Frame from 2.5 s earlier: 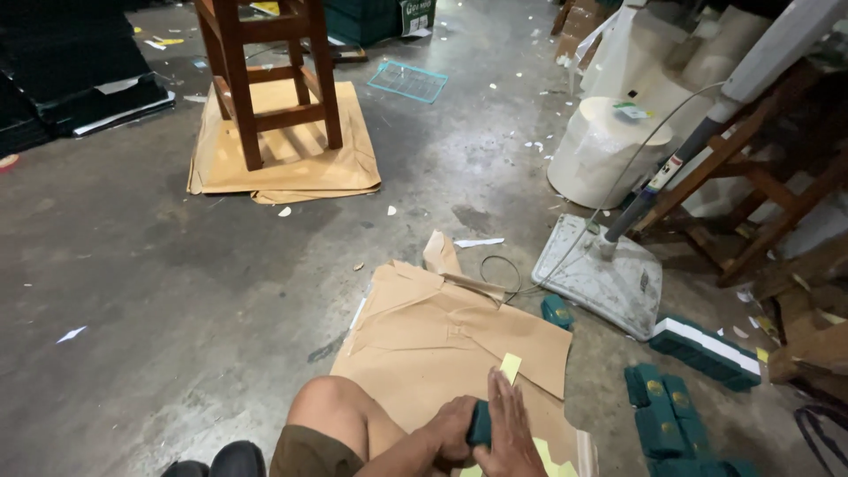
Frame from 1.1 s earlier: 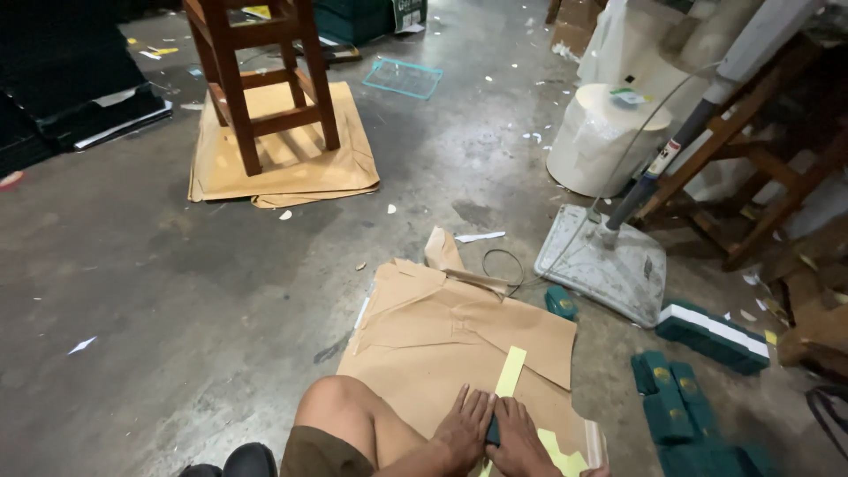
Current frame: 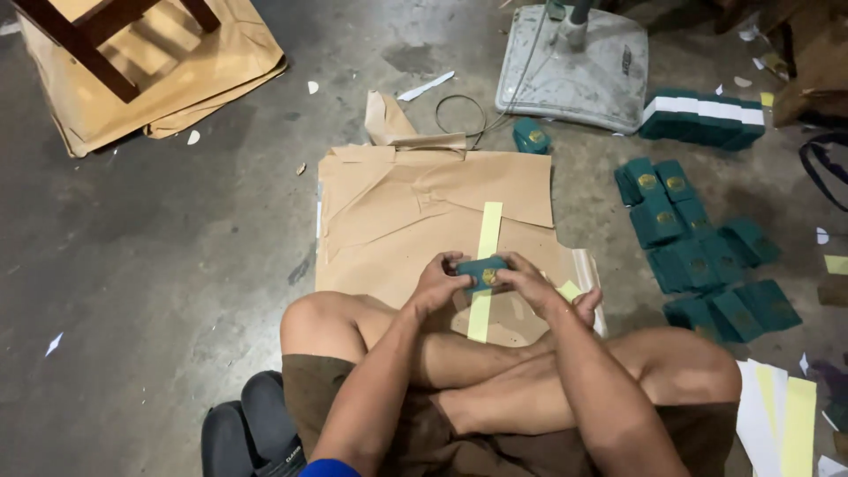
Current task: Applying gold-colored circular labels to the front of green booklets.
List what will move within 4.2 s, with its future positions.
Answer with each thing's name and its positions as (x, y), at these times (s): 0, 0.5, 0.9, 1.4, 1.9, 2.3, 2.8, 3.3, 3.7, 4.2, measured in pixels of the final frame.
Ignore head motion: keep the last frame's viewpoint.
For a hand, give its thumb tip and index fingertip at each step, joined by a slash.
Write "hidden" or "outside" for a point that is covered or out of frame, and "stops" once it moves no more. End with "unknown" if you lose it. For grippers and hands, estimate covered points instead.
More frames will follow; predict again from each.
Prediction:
stack of green booklets with gold emblem: (482, 274) (445, 246) (467, 266) stops
left hand: (473, 281)/(461, 253) (432, 251)/(426, 239) (450, 264)/(447, 270) (458, 271)/(438, 261) (459, 269)/(441, 258) (457, 287)/(459, 252) (455, 279)/(458, 253) (448, 293)/(427, 264) (457, 281)/(446, 236) (457, 278)/(460, 252)
right hand: (499, 276)/(493, 254) (474, 309)/(473, 259) (502, 251)/(493, 245) (488, 264)/(483, 265) (489, 262)/(491, 257) (495, 285)/(489, 265) (493, 278)/(489, 266) (504, 297)/(505, 294) (493, 284)/(497, 262) (492, 276)/(484, 265)

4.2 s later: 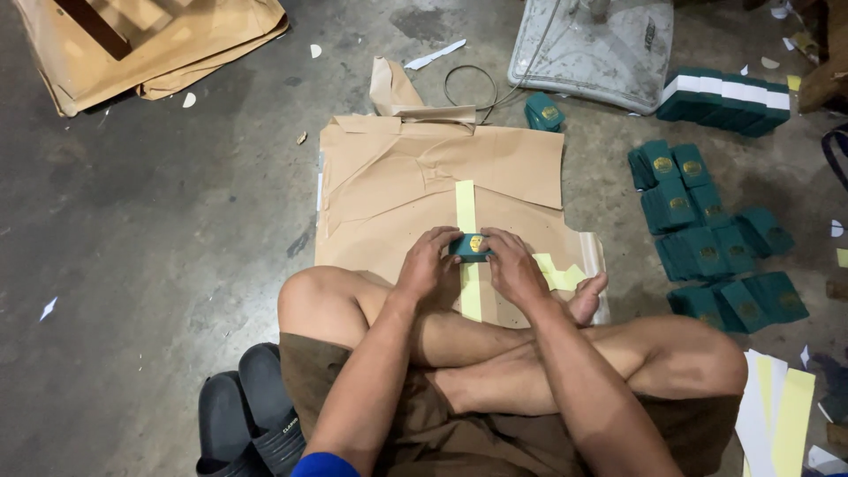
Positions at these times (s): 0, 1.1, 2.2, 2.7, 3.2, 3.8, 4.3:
left hand: (455, 260)/(460, 233) (457, 288)/(452, 294) (464, 275)/(458, 269) (458, 269)/(456, 268) (456, 270)/(456, 272) stops
right hand: (491, 258)/(484, 247) (491, 297)/(484, 296) (482, 277)/(479, 264) (468, 270)/(468, 268) stops

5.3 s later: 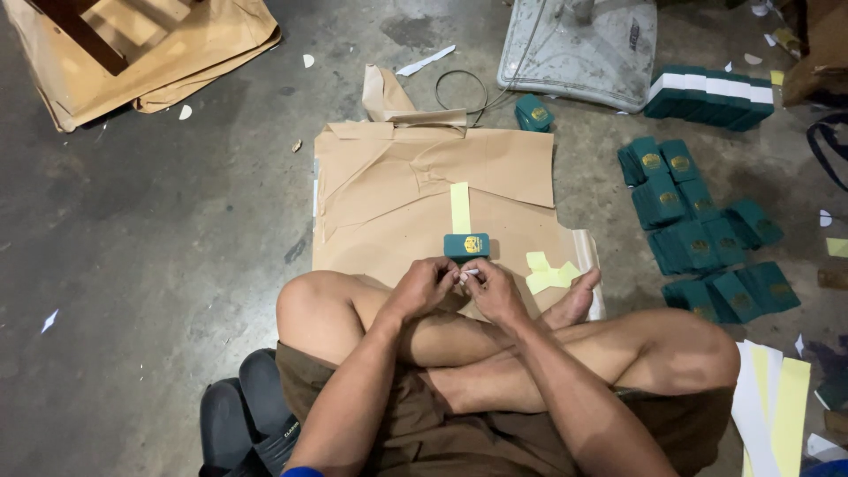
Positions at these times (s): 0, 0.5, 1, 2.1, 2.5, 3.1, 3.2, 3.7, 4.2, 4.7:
left hand: (456, 274)/(454, 274) (458, 275)/(456, 275) (458, 273)/(456, 275) (456, 264)/(455, 268) (455, 267)/(456, 269) (451, 266)/(448, 262) (453, 266)/(450, 264) (455, 265)/(450, 264) (448, 259)/(449, 261) (463, 275)/(472, 281)
right hand: (464, 277)/(465, 271) (465, 278)/(466, 272) (466, 277)/(467, 270) (471, 265)/(481, 258) (463, 269)/(462, 269) (489, 273)/(492, 259) (488, 265)/(482, 245) (479, 286)/(467, 267) (472, 281)/(475, 270) (466, 286)/(469, 277)

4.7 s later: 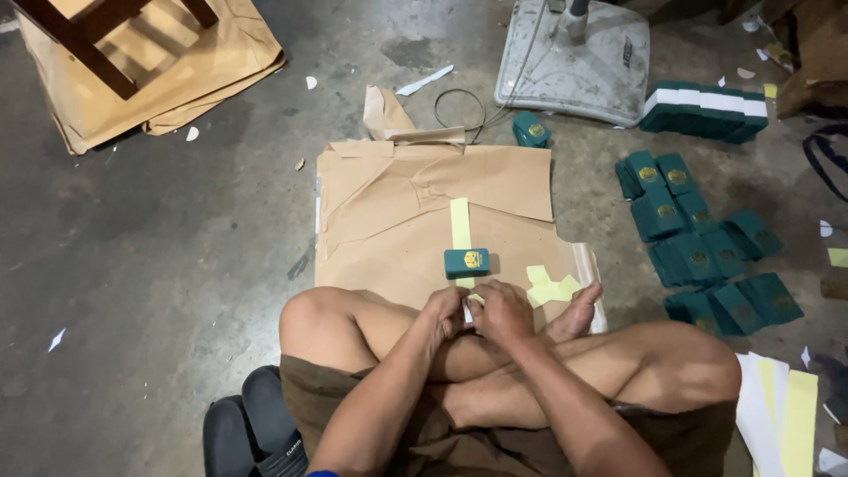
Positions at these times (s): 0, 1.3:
left hand: (469, 290)/(477, 296) (455, 286)/(441, 257)
right hand: (472, 302)/(474, 293) (498, 274)/(496, 251)

